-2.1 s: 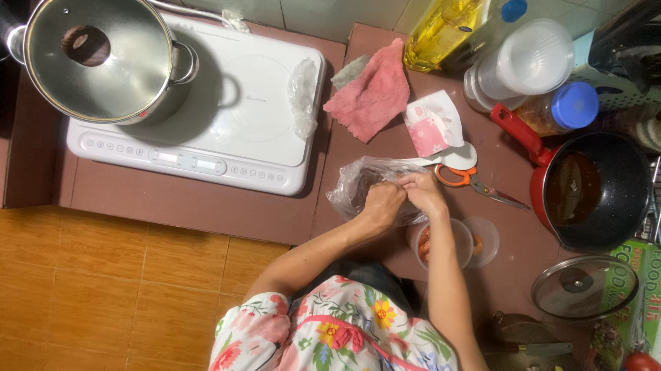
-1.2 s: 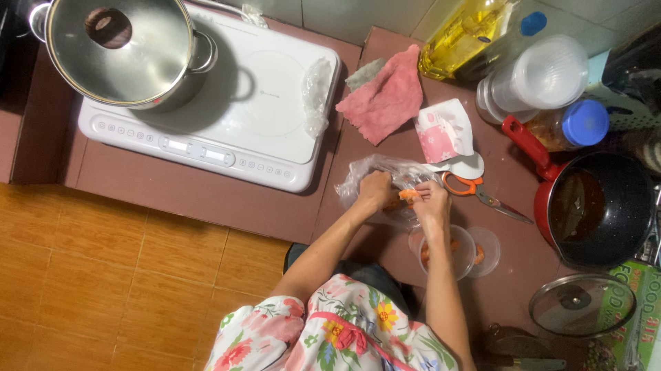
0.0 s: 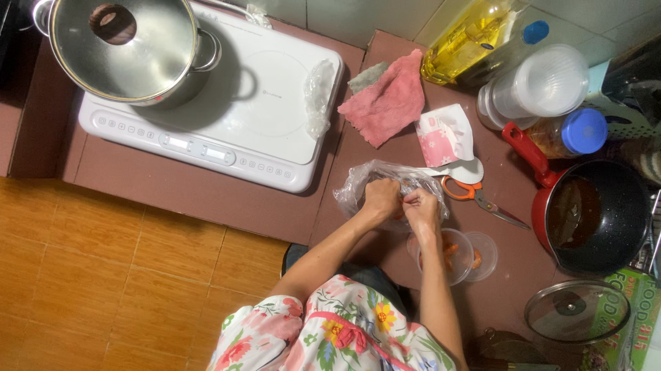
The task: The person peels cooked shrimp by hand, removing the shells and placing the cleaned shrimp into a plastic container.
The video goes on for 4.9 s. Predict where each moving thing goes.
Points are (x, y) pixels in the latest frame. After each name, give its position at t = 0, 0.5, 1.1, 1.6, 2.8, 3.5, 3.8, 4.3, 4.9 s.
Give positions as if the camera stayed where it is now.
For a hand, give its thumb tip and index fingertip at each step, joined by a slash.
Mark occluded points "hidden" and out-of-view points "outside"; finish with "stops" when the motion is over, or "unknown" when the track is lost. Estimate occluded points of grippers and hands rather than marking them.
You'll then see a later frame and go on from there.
left hand: (394, 211)/(391, 202) (396, 208)/(396, 206) (391, 200)/(401, 201) (404, 197)/(406, 195) (405, 193)/(406, 191) (385, 198)/(386, 192) (393, 205)/(391, 190) (397, 209)/(393, 202) (398, 194)/(401, 196)

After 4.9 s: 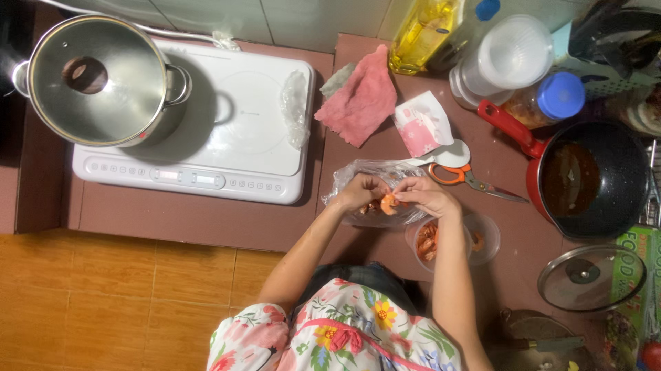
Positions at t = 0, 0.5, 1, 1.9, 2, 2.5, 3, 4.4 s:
cooked orange shrimp: (389, 203) (384, 197) (389, 189) hidden hidden hidden (391, 200) (389, 201)
left hand: (386, 191)/(390, 193) (381, 189)/(379, 185) (387, 199)/(382, 193) (386, 202)/(384, 201) (387, 203)/(385, 202) (387, 207)/(386, 202) (377, 187)/(374, 184) (381, 194)/(372, 189)

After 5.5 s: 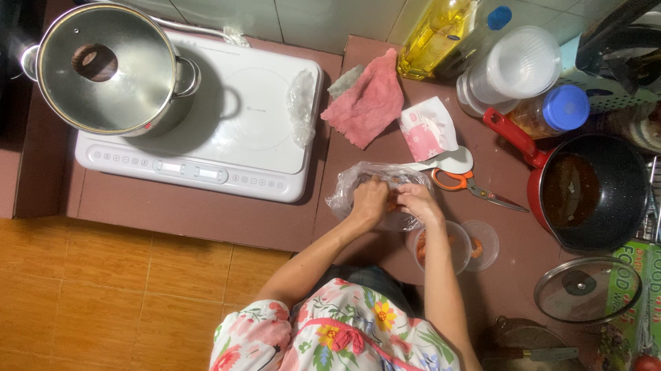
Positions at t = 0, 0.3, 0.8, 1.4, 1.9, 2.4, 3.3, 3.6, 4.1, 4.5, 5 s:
cooked orange shrimp: (393, 201) (390, 201) (390, 203) (392, 206) (415, 202) (481, 249) stops
cooked orange shrimp: hidden hidden hidden hidden hidden hidden (443, 241) (467, 254) (411, 212) (396, 205) (404, 203)
left hand: (388, 202)/(382, 191) (393, 204)/(381, 193) (382, 201)/(376, 196) (377, 199)/(371, 188) (375, 196)/(373, 183) (377, 199)/(380, 174) (383, 220)/(386, 207) (392, 204)/(387, 199) (401, 205)/(407, 199) (384, 195)/(382, 192) (377, 182)/(369, 184)
right hand: (396, 197)/(392, 193) (396, 197)/(395, 192) (395, 197)/(394, 193) (391, 199)/(393, 195) (424, 201)/(424, 192) (490, 246)/(492, 243) (438, 243)/(444, 244) (470, 258)/(482, 252) (419, 214)/(420, 203) (396, 207)/(401, 199) (408, 207)/(413, 198)

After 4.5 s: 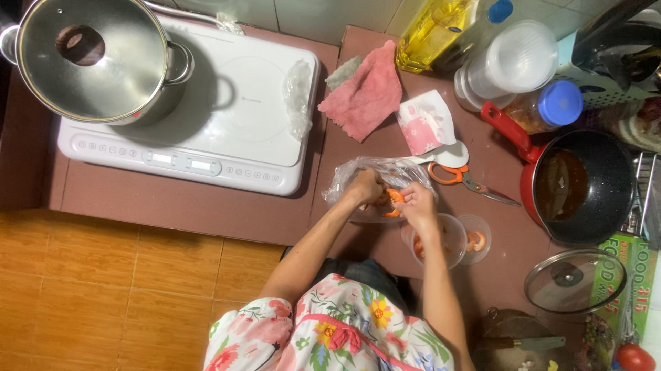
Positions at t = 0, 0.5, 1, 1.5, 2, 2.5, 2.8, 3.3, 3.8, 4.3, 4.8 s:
left hand: (383, 191)/(381, 188) (376, 177)/(367, 180) (390, 195)/(394, 193) (388, 203)/(386, 200) (376, 199)/(381, 190) (393, 210)/(389, 198) (389, 212)/(388, 208) (387, 204)/(385, 193) (395, 200)/(389, 196) (381, 186)/(379, 184) (391, 190)/(394, 186)

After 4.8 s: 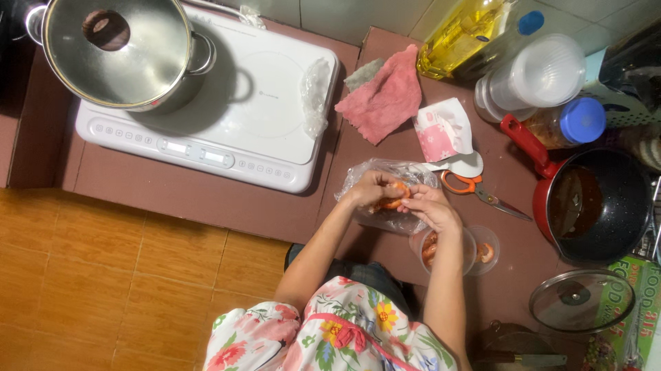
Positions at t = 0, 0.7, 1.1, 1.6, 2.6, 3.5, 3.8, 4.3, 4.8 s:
cooked orange shrimp: (399, 194) (403, 202) (408, 200) (405, 207) (405, 198) (398, 205) (396, 208) (396, 191) (395, 194)
left hand: (398, 191)/(402, 187) (395, 201)/(397, 191) (382, 193)/(381, 190) (401, 207)/(398, 205) (387, 196)/(391, 185) (391, 205)/(391, 199) (396, 200)/(399, 201) (390, 193)/(391, 189) (391, 195)/(391, 191)

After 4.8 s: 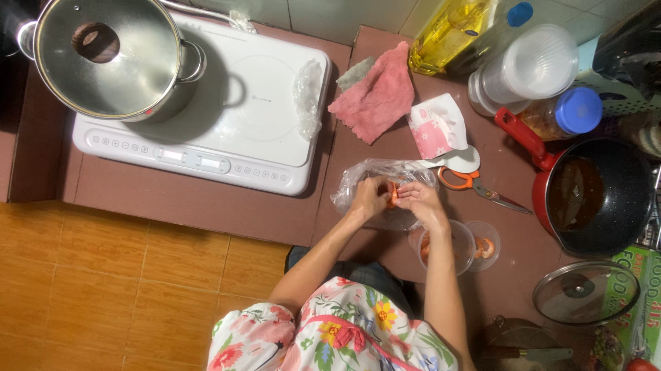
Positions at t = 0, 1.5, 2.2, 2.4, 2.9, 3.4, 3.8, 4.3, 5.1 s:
left hand: (389, 195)/(390, 191) (384, 196)/(387, 189) (400, 205)/(400, 205) (395, 205)/(396, 201) (389, 204)/(390, 184) (391, 197)/(383, 188) (392, 184)/(384, 175) (385, 177)/(383, 171) (402, 196)/(400, 199)
right hand: (397, 202)/(399, 191) (411, 198)/(409, 188) (411, 193)/(402, 189) (408, 194)/(398, 189) (401, 194)/(394, 189) (397, 195)/(397, 190) (398, 200)/(397, 195) (407, 192)/(410, 186) (409, 193)/(406, 186)

